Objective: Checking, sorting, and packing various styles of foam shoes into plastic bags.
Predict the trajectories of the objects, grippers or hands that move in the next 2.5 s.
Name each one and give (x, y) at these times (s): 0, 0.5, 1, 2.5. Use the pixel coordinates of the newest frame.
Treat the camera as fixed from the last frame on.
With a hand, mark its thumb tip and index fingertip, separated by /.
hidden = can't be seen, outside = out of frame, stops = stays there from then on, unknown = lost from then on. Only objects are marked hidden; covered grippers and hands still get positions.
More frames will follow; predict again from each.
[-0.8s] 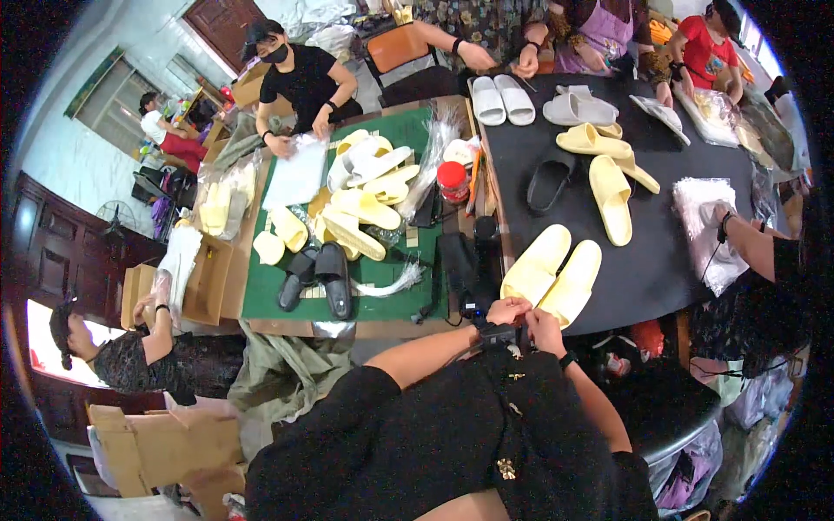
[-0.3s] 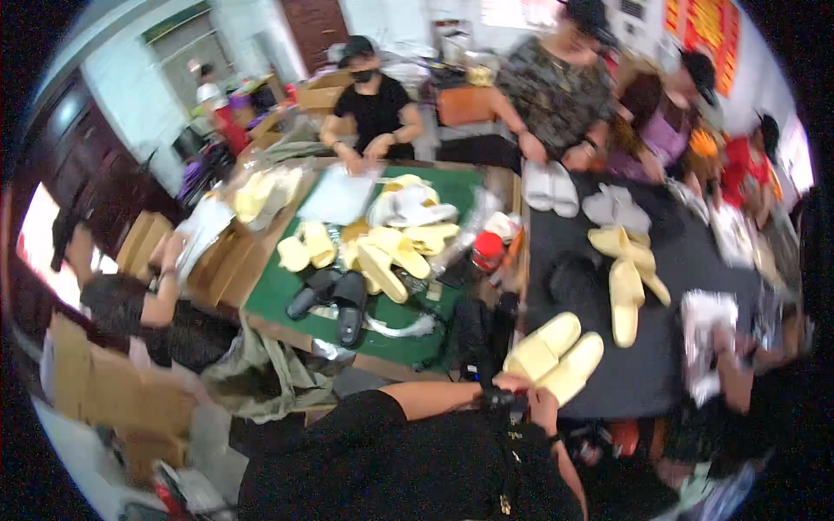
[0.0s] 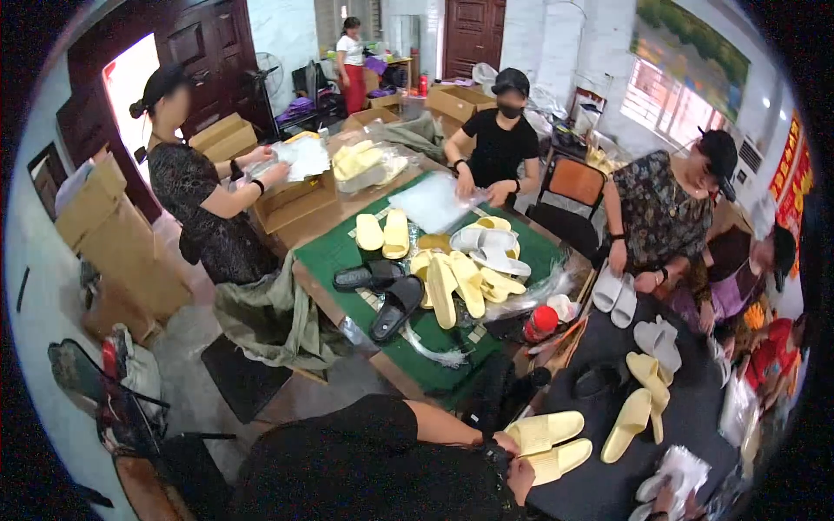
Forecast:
pair of pale yellow foam slides: (549, 445) (551, 443) (551, 443) (574, 442)
left hand: (511, 459)/(514, 458) (525, 440)/(520, 447) (525, 453)/(518, 454) (560, 432)/(571, 423)
right hand: (516, 461)/(515, 468) (520, 458)/(515, 464) (523, 463)/(531, 456) outside

